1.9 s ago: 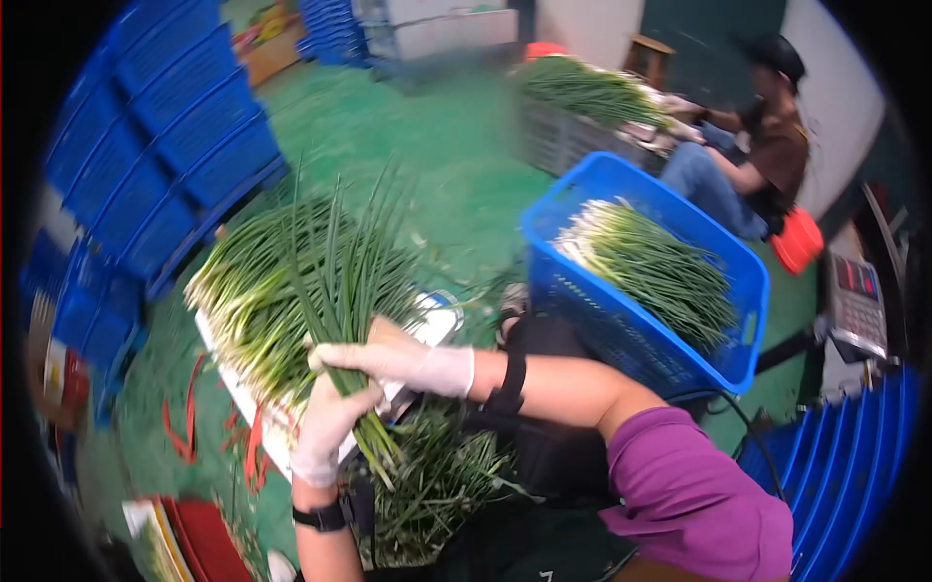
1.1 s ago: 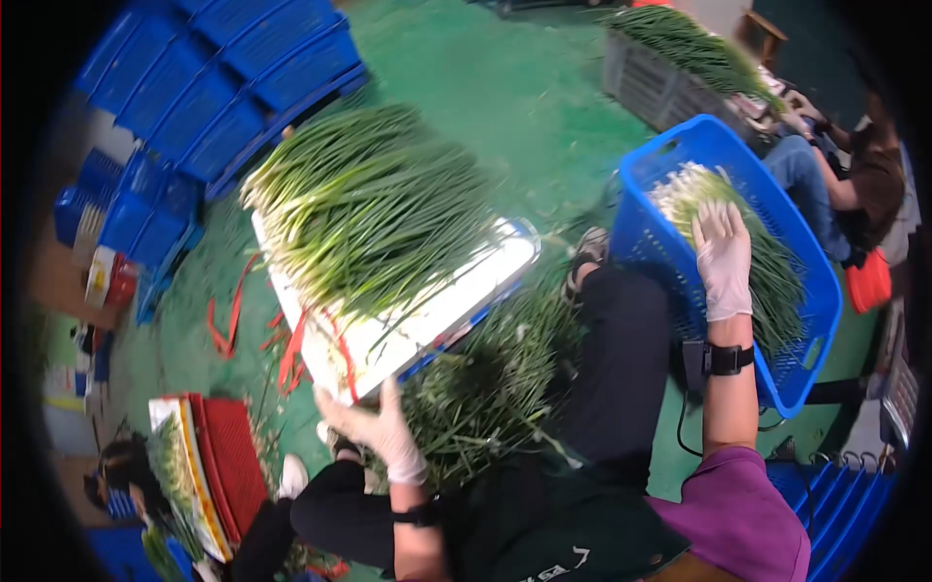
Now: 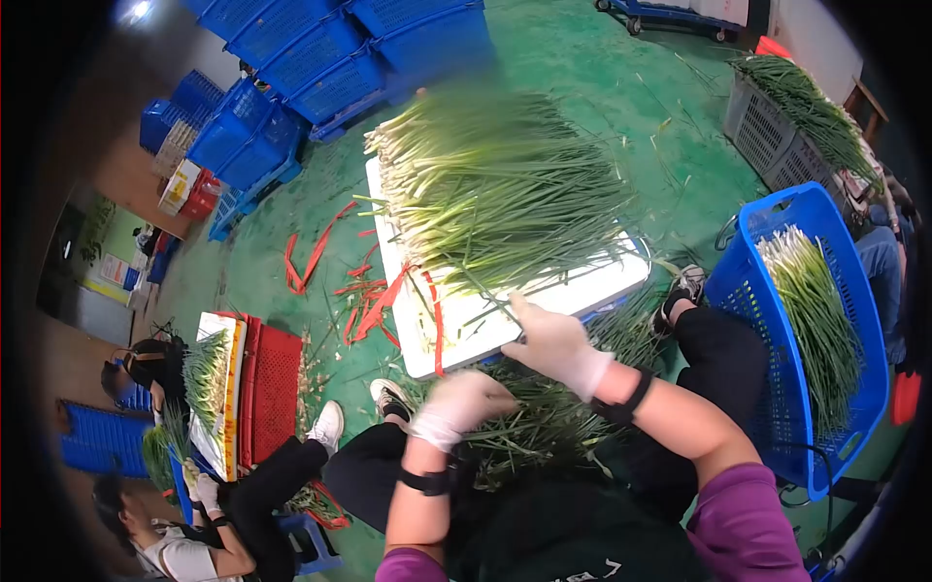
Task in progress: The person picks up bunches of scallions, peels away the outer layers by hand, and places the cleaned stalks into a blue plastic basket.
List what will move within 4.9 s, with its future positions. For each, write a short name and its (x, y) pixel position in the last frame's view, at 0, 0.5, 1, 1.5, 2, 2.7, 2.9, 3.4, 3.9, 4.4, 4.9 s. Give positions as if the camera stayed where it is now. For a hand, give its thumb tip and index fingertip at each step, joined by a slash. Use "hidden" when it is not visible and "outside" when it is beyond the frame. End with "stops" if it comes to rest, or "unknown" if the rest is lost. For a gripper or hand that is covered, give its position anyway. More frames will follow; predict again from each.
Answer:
bunch of scallions: hidden hidden (484, 250) (499, 259) (567, 290) (600, 251) (541, 175) (571, 180) (601, 247) (624, 258) (656, 261)
left hand: (514, 405)/(506, 398) (479, 278)/(467, 279) (446, 252)/(434, 214) (449, 303)/(440, 277) (562, 406)/(571, 393) (593, 392)/(600, 343) (488, 282)/(418, 196) (526, 201)/(468, 152) (466, 324)/(480, 298) (543, 341)/(554, 343) (408, 363)/(412, 356)
right hand: (513, 337)/(512, 299) (557, 439)/(559, 416) (548, 389)/(548, 366) (534, 323)/(526, 335) (592, 284)/(530, 275) (581, 268)/(539, 228) (514, 233)/(508, 172) (548, 203)/(543, 192) (619, 201)/(598, 195) (650, 206)/(635, 197) (693, 221)/(680, 212)

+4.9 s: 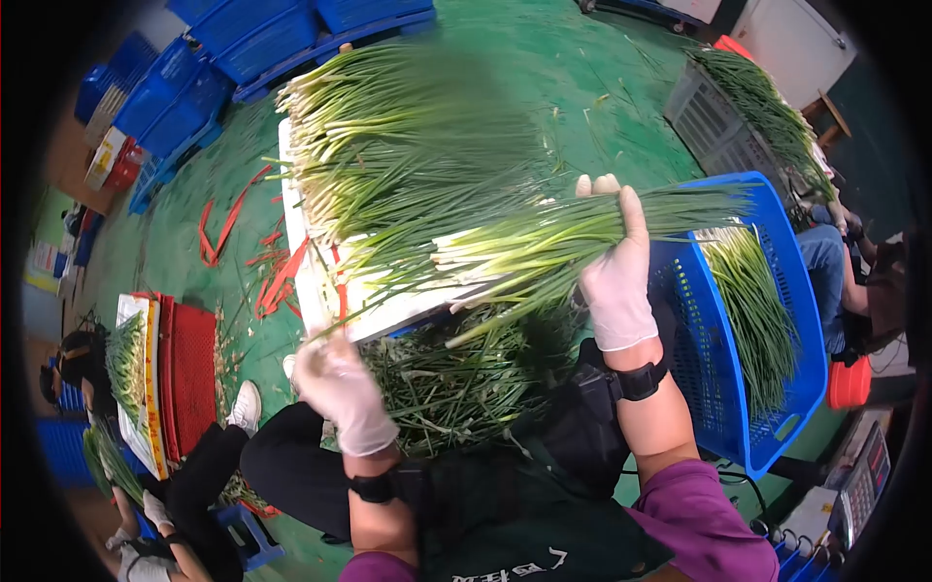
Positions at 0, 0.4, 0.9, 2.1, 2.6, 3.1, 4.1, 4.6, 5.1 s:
bunch of scallions: (582, 233) (566, 234) (560, 243) (544, 250) (522, 259) (520, 265) (508, 272) (508, 278) (535, 258)
left hand: (308, 343)/(312, 335) (517, 308)/(517, 289) (518, 307)/(527, 291) (468, 341)/(472, 332) (405, 321)/(412, 299) (434, 312)/(425, 294) (421, 332)/(445, 302) (442, 337)/(443, 312) (306, 337)/(316, 327)
right hand: (628, 193)/(614, 182) (581, 206)/(566, 189) (568, 207)/(556, 204) (594, 200)/(574, 187) (564, 209)/(542, 197) (539, 225)/(522, 211) (536, 228)/(521, 208) (520, 249)/(504, 221) (568, 216)/(556, 191)

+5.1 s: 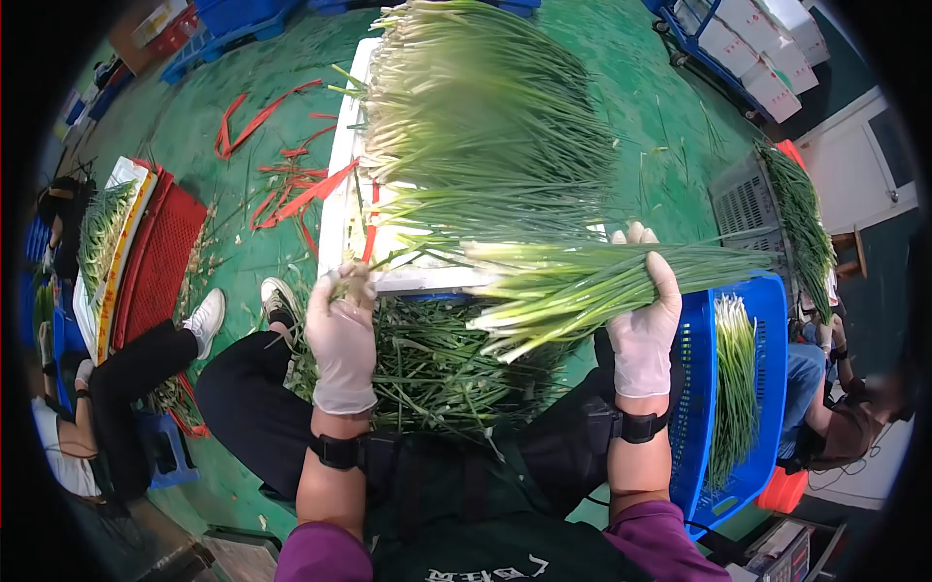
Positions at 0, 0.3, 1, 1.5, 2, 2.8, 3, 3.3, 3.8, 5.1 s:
bunch of scallions: (604, 281) (587, 286) (590, 293) (590, 286) (587, 289) (593, 285) (594, 285) (597, 284) (636, 281) (608, 277)
left hand: (330, 271)/(345, 264) (463, 301)/(471, 287) (492, 273)/(489, 288) (453, 302)/(461, 270) (510, 309)/(527, 292) (454, 293)/(451, 274) (468, 297)/(471, 281) (484, 312)/(488, 292) (363, 367)/(355, 358) (487, 321)/(491, 304)
right hand: (653, 257)/(646, 229) (625, 260)/(617, 229) (611, 260)/(600, 231) (625, 254)/(617, 232) (612, 258)/(603, 233) (623, 256)/(617, 227) (616, 257)/(612, 231) (620, 258)/(614, 231) (679, 254)/(672, 230) (633, 253)/(628, 225)

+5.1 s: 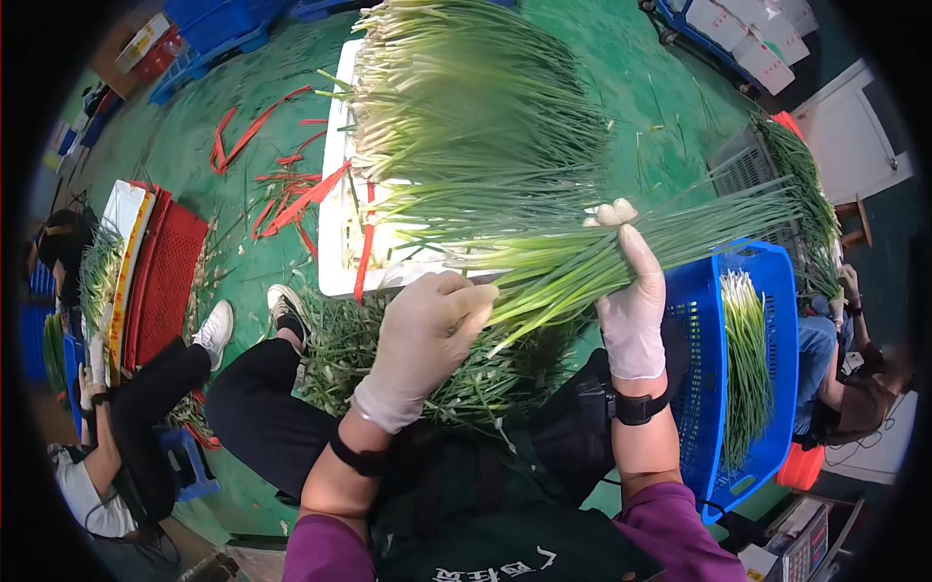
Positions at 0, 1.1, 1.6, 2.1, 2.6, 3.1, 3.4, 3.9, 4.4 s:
bunch of scallions: (604, 258) (595, 258) (587, 263) (586, 259) (586, 260) (594, 252) (603, 252) (615, 247) (594, 259)
left hand: (485, 310)/(488, 293) (470, 287)/(475, 275) (483, 287)/(477, 274) (493, 299)/(492, 278) (387, 278)/(397, 269) (503, 320)/(508, 292) (502, 319)/(509, 305) (339, 274)/(350, 282) (477, 298)/(483, 274)
right hand: (629, 232)/(622, 203) (645, 232)/(632, 205) (631, 238)/(618, 212) (627, 234)/(613, 211) (626, 228)/(618, 212) (633, 226)/(625, 209) (640, 227)/(632, 210) (661, 225)/(653, 209) (646, 228)/(636, 202)

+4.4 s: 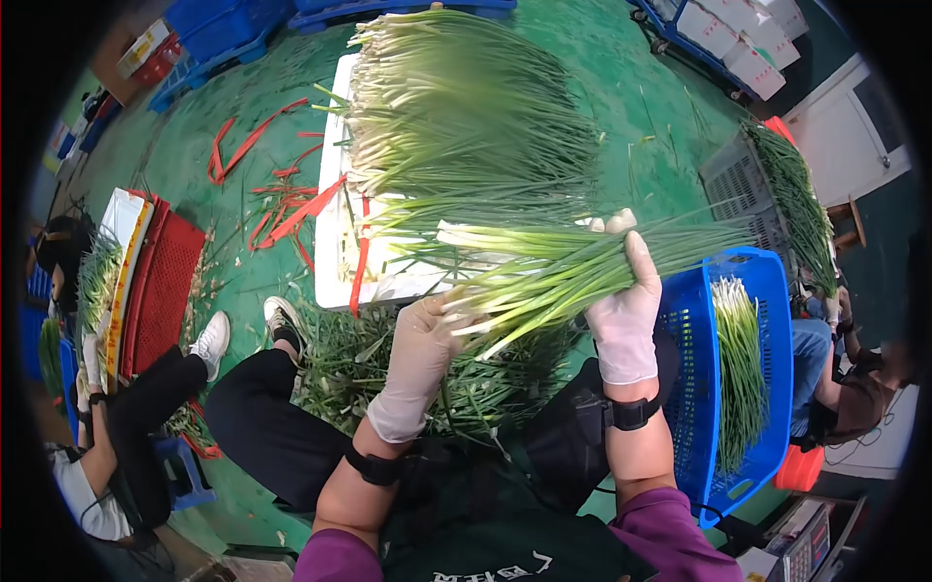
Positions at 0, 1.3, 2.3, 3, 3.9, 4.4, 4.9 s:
bunch of scallions: (582, 269) (606, 258) (603, 259) (789, 322) hidden hidden hidden
left hand: (469, 309)/(475, 286) (315, 291)/(326, 275) (308, 306)/(315, 297) (412, 311)/(414, 322) (481, 323)/(477, 320) (408, 281)/(395, 261) (411, 241)/(420, 213)
right hand: (633, 238)/(623, 213) (656, 236)/(650, 218) (653, 238)/(647, 222) (827, 336)/(828, 325) (705, 251)/(680, 230) (517, 328)/(505, 317) (520, 318)/(509, 303)

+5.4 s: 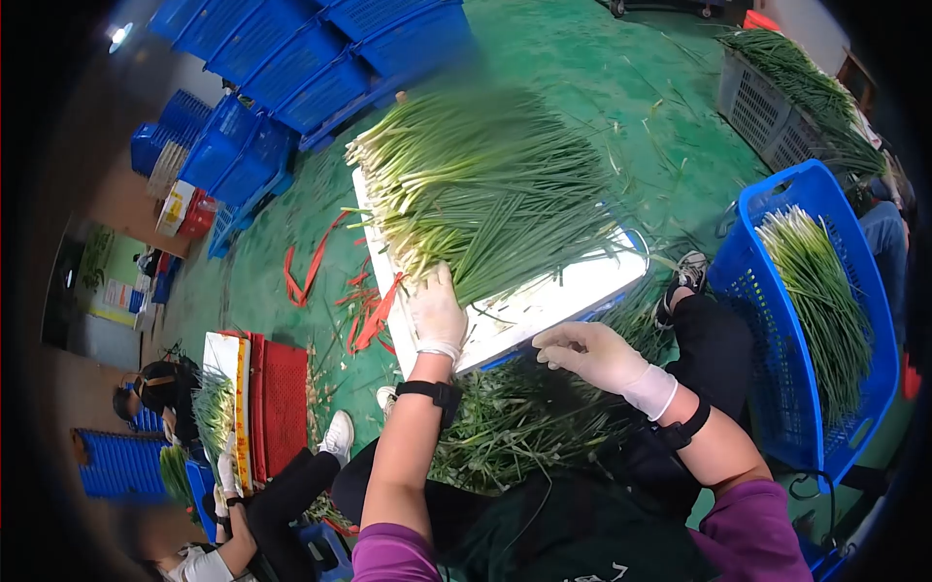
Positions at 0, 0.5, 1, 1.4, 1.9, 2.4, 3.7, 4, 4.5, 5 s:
bunch of scallions: (502, 255) (505, 262) (538, 293) (553, 298) (594, 282) (588, 295) (681, 261) (516, 181) (572, 209) (608, 290)
left hand: (449, 294)/(443, 272) (462, 313)/(457, 301) (504, 397)/(515, 384) (528, 381)/(524, 363) (431, 311)/(420, 303) (508, 367)/(495, 371) (430, 311)/(420, 279) (481, 293)/(438, 207) (515, 268)/(457, 178) (520, 343)/(540, 324)
right hand: (550, 353)/(540, 345) (546, 352)/(534, 347) (538, 328)/(497, 330) (529, 305)/(507, 312) (603, 257)/(573, 240) (584, 273)/(570, 265) (688, 235)/(658, 183) (506, 261)/(497, 220) (539, 210)/(527, 185) (626, 232)/(598, 214)

